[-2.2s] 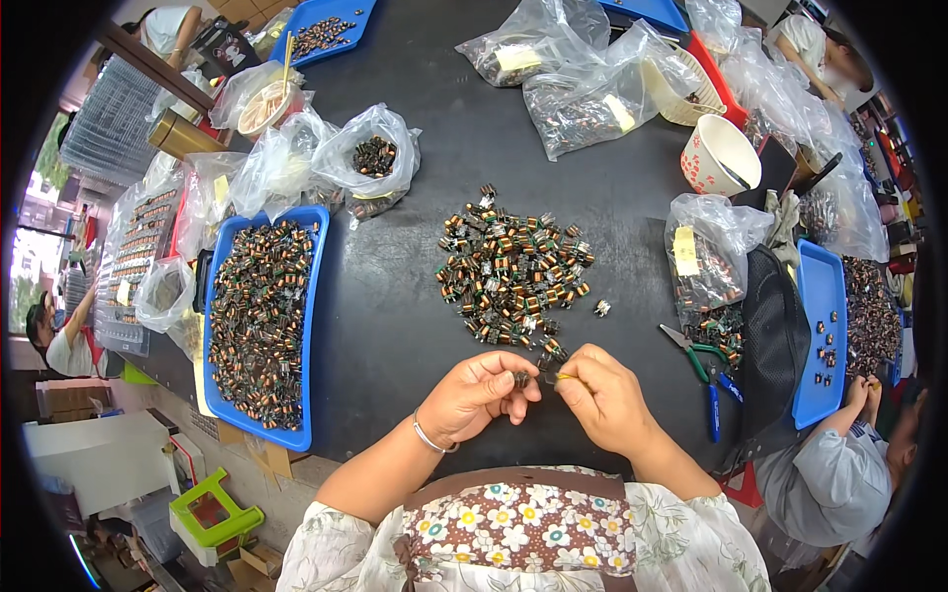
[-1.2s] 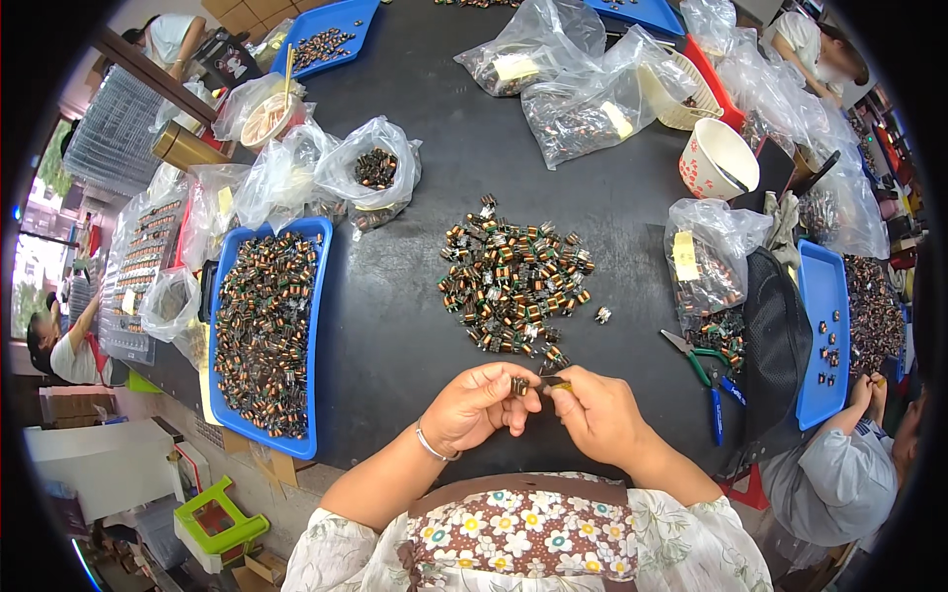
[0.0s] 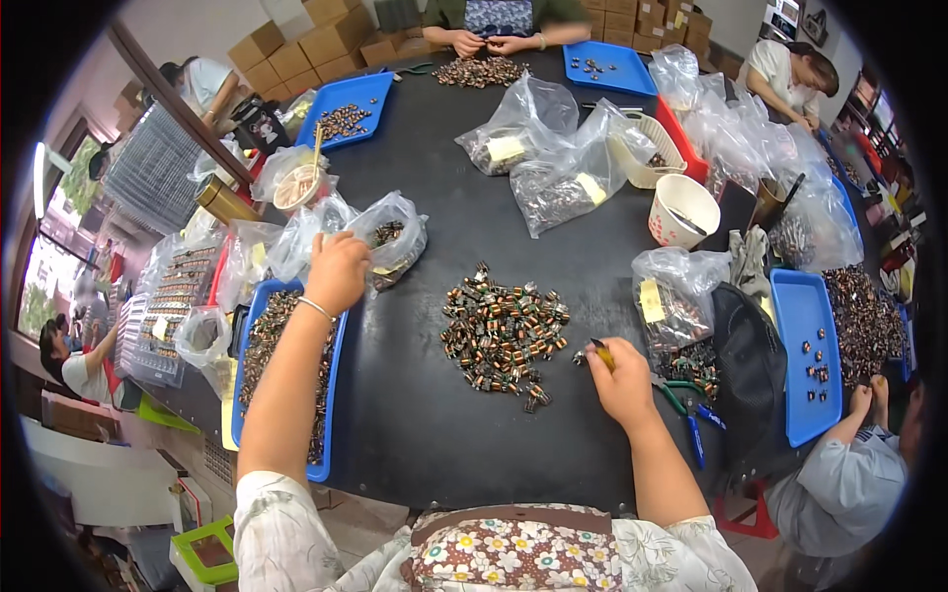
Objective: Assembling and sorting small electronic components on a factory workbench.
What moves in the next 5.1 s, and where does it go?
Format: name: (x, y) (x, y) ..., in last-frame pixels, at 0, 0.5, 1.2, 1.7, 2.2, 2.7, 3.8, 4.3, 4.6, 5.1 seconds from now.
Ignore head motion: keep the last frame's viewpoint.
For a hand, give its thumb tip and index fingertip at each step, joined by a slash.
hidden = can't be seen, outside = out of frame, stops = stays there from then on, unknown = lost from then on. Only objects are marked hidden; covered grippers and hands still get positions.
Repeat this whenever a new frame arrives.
yellow-handled blade tool: (603, 354) (586, 370) (600, 368) (584, 392) (571, 410) (569, 410) (543, 435) (540, 436) (541, 444) (550, 435)
small copper coil component: hidden hidden hidden (513, 404) (512, 429) (516, 431) (521, 434) (519, 438) stops
small copper coil component: (579, 357) (576, 368) (583, 373) (554, 403) (545, 418) (545, 417) (552, 403) stops
left hand: (362, 267)/(366, 258) (519, 295)/(525, 282) (534, 311)/(537, 300) (507, 406)/(516, 393) (501, 424)/(520, 417) (503, 423)/(527, 419) (508, 430)/(527, 424) (508, 430)/(527, 432) stops
right hand: (590, 358)/(594, 350) (578, 380)/(583, 361) (589, 365)/(583, 357) (558, 407)/(555, 392) (547, 426)/(546, 415) (545, 427)/(545, 416) (548, 443)/(549, 438) (549, 439)/(546, 430) (550, 452)/(549, 446) (547, 444)/(547, 432)

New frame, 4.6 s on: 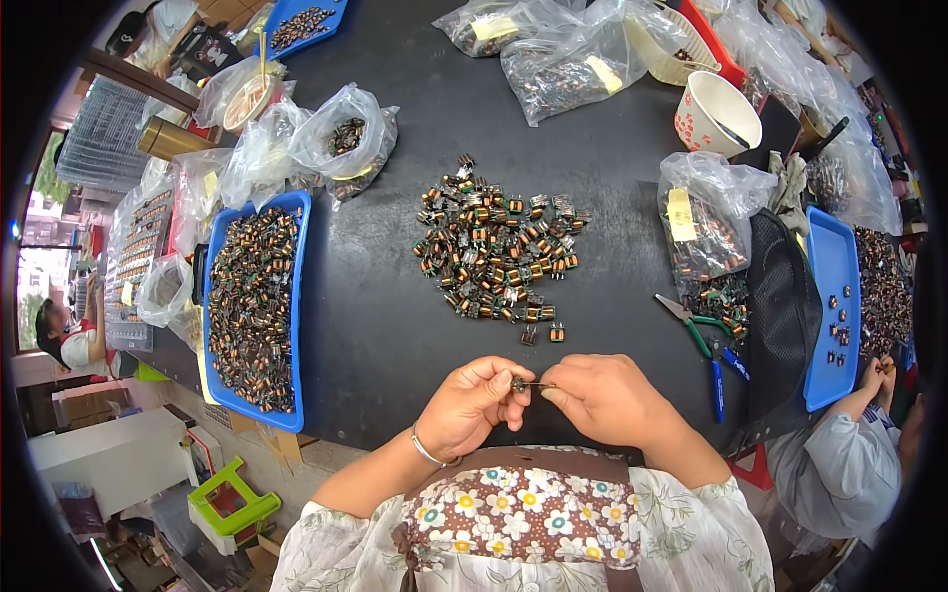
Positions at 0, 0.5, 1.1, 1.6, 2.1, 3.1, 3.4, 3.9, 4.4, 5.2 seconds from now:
yellow-handled blade tool: (542, 385) (554, 375) (547, 380) (539, 384) (548, 377) (565, 375) (559, 382) (548, 378) (546, 382) (543, 392)
left hand: (504, 371)/(526, 374) (503, 367)/(530, 377) (509, 379)/(526, 373) (516, 384)/(522, 372) (511, 376)/(525, 373) (519, 379)/(544, 380) (517, 395)/(537, 386) (510, 377)/(525, 373) (515, 384)/(525, 374) (517, 395)/(530, 386)
right hand: (553, 396)/(552, 388) (550, 387)/(549, 371) (551, 388)/(553, 382) (544, 395)/(556, 394) (553, 387)/(559, 385) (543, 398)/(542, 370) (540, 399)/(546, 375) (554, 386)/(564, 386) (555, 390)/(563, 390) (547, 402)/(564, 400)

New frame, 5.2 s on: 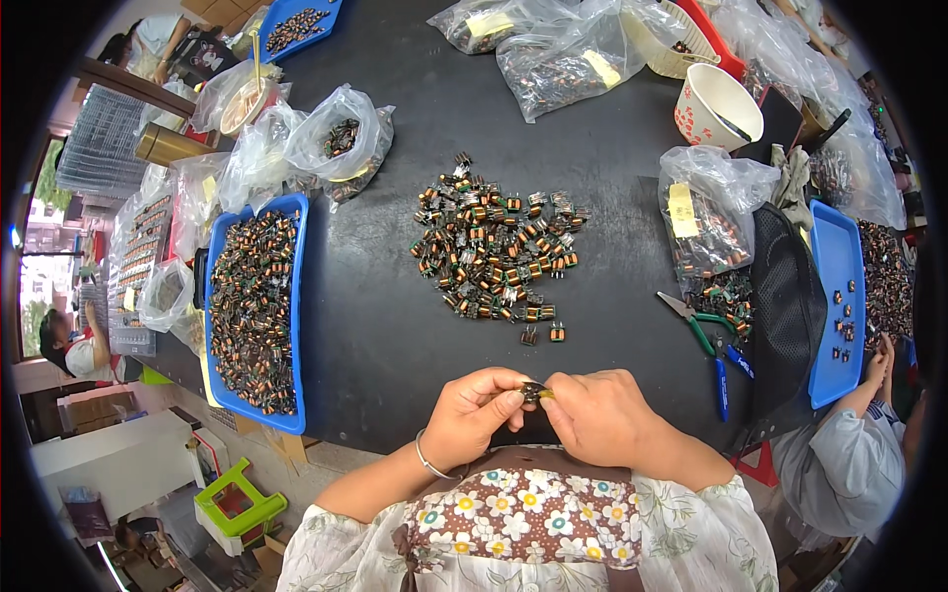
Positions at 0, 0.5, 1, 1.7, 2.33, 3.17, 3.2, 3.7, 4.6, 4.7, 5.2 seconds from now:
left hand: (517, 395)/(530, 386) (515, 395)/(528, 386) (514, 390)/(527, 380) (518, 397)/(528, 390) (509, 382)/(529, 376) (510, 386)/(529, 381) (509, 386)/(528, 379) (510, 383)/(524, 368) stops

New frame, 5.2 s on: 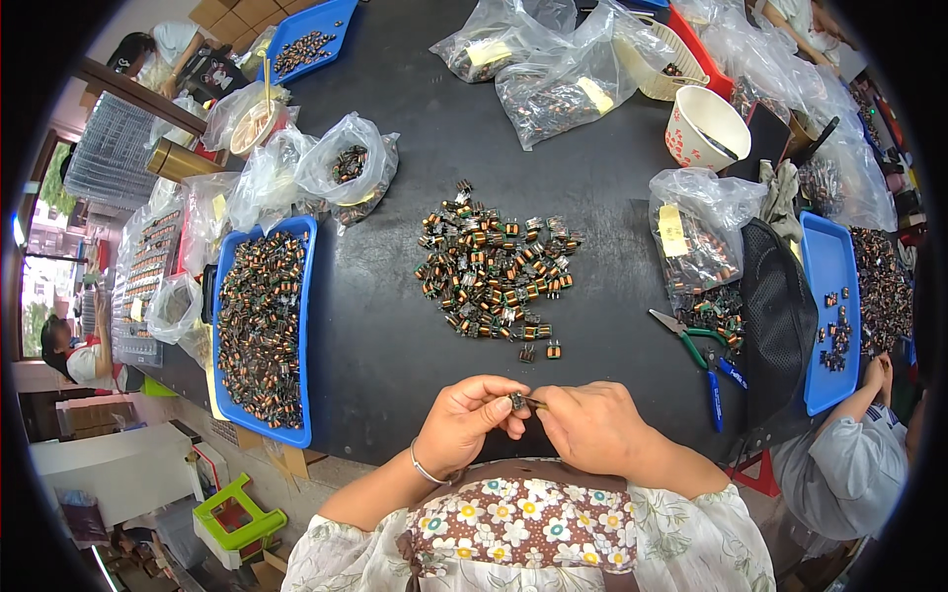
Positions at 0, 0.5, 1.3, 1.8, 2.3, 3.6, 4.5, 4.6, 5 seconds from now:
yellow-handled blade tool: (535, 403) (534, 404) (534, 403) (535, 403) (536, 403) (565, 391) (563, 399) stops
left hand: (505, 401)/(520, 389) (503, 399)/(521, 390) (501, 398)/(523, 390) (502, 399)/(524, 389) (507, 401)/(524, 390) (503, 391)/(537, 387) (512, 395)/(540, 397) stops
right hand: (547, 415)/(550, 408) (542, 413)/(548, 408) (541, 414)/(546, 409) (541, 414)/(549, 411) (540, 413)/(549, 411) (546, 403)/(549, 385) (534, 416)/(543, 389) stops

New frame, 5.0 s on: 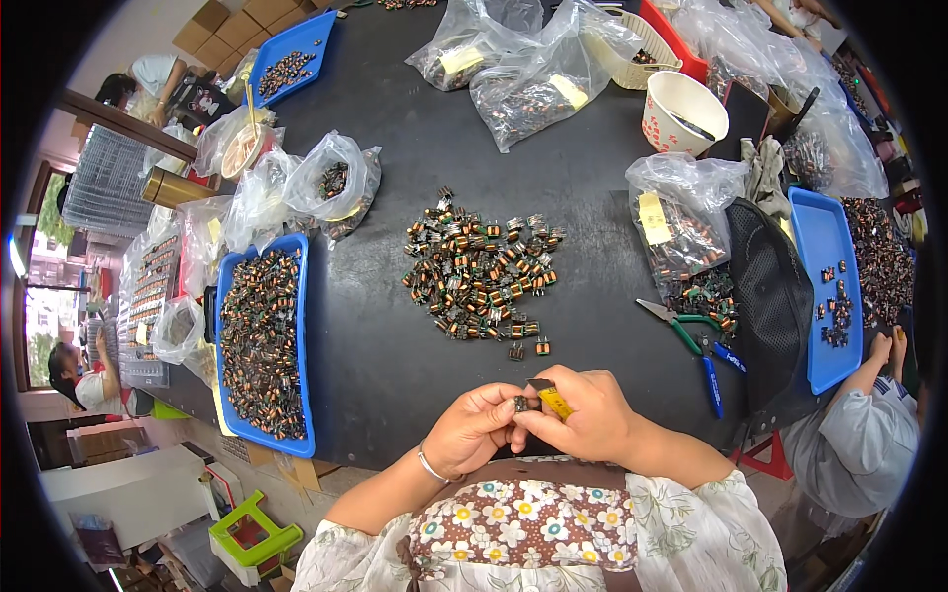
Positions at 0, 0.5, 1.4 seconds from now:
left hand: (508, 401)/(532, 394) (506, 406)/(524, 394) (507, 401)/(507, 386)

